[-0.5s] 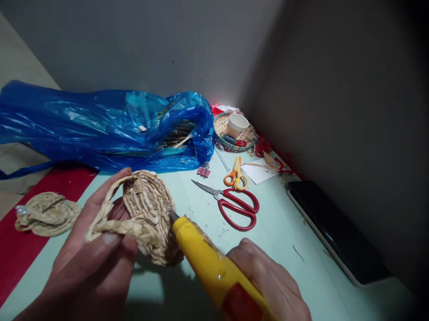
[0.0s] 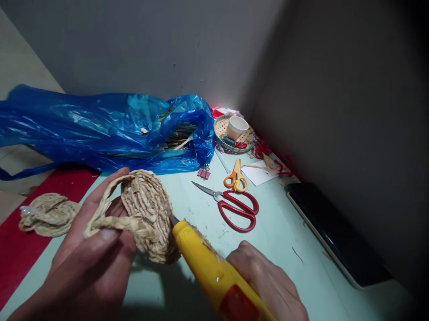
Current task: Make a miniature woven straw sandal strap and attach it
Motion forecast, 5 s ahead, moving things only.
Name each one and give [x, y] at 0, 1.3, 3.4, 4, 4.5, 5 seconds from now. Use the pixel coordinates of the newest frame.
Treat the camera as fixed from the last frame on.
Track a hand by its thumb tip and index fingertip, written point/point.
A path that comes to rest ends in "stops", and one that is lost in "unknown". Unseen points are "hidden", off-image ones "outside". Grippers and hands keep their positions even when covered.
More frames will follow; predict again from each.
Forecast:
miniature woven straw sandal: [145, 216] [133, 212] [177, 236] [173, 236] [173, 240] [173, 242]
yellow hot glue gun: [217, 275] [235, 221] [264, 198] stops
left hand: [130, 210]/[125, 177] [114, 195]/[111, 167] [182, 240]/[172, 213] [192, 235]/[177, 205] [196, 238]/[179, 208] [193, 243]/[180, 206]
right hand: [234, 278]/[227, 284] [230, 241]/[228, 254] [200, 232]/[205, 237] [197, 235]/[203, 242] [196, 243]/[199, 250] [192, 236]/[199, 230]

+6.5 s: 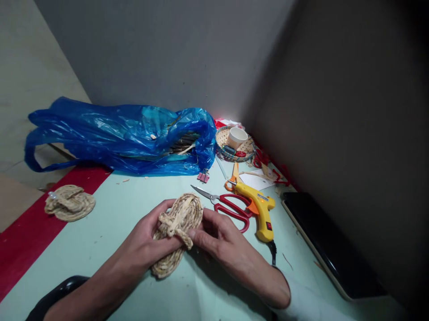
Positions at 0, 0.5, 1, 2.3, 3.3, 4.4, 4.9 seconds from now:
miniature woven straw sandal: [176, 234] [173, 236] [171, 241] [178, 232] [163, 210] [166, 227] [164, 220]
left hand: [196, 231]/[189, 202] [195, 236]/[190, 206] [187, 243]/[189, 215] [186, 244]/[183, 199] [170, 207]/[166, 189] [176, 224]/[177, 207] [168, 213]/[172, 193]
right hand: [180, 234]/[191, 239] [188, 222]/[191, 240] [188, 222]/[192, 241] [188, 233]/[186, 229] [191, 218]/[190, 215] [195, 215]/[209, 241] [190, 218]/[192, 231]

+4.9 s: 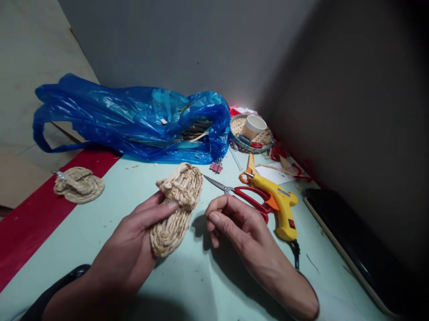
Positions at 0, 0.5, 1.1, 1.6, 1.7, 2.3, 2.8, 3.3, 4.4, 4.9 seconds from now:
miniature woven straw sandal: [177, 209] [181, 208] [187, 210] [190, 215] [186, 215] [182, 205] [176, 207] [174, 205] [164, 185] [171, 191]
left hand: [182, 201]/[185, 181] [187, 208]/[177, 175] [200, 213]/[187, 186] [213, 229]/[193, 192] [208, 225]/[192, 195] [193, 205]/[192, 176] [184, 197]/[192, 176] [177, 199]/[182, 179] [159, 183]/[161, 166] [168, 180]/[173, 169]
right hand: [207, 208]/[209, 222] [213, 206]/[245, 234] [198, 217]/[201, 224] [197, 221]/[205, 232] [202, 218]/[206, 237] [229, 186]/[228, 203] [261, 166]/[269, 201] [244, 179]/[236, 182] outside/[150, 262] [188, 277]/[182, 238]

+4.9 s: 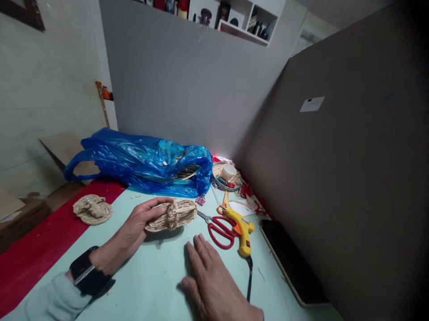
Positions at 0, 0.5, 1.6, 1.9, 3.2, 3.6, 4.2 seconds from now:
miniature woven straw sandal: [171, 215] [175, 223] [180, 251] [181, 252] [183, 252] [177, 244] [188, 246]
left hand: [171, 207]/[173, 200] [174, 212]/[172, 208] [187, 238]/[187, 242] [186, 240]/[187, 242] [187, 239]/[188, 243] [186, 230]/[182, 235] [191, 235]/[192, 239]
right hand: [175, 284]/[173, 254] [173, 298]/[181, 301] [198, 246]/[191, 252] [194, 247]/[189, 255] [195, 253]/[192, 257] [195, 249]/[189, 261] [200, 240]/[192, 239]

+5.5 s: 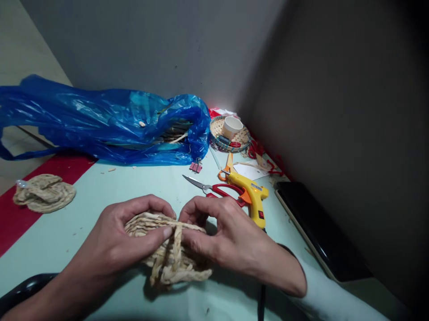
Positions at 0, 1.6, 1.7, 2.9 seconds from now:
miniature woven straw sandal: [169, 245] [156, 244] [158, 246] [142, 199]
left hand: [175, 226]/[170, 226] [159, 219]/[165, 210] [159, 217]/[169, 211] [141, 201]/[127, 186]
right hand: [181, 235]/[184, 235] [171, 225]/[176, 247] [169, 229]/[175, 245] [253, 190]/[263, 195]

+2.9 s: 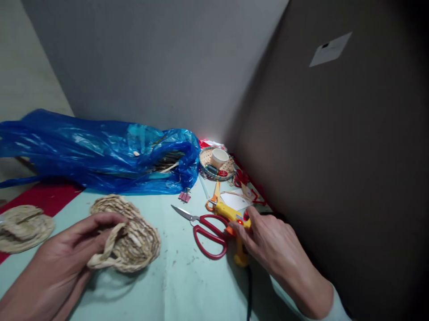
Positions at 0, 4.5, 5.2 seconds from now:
miniature woven straw sandal: [127, 235] [131, 251] [128, 255]
yellow hot glue gun: [237, 224] [186, 247] [238, 219]
left hand: [127, 238]/[113, 220] [140, 232]/[139, 234] [139, 235]/[135, 226]
right hand: [237, 222]/[247, 226] [192, 263]/[194, 266] [238, 209]/[226, 217]

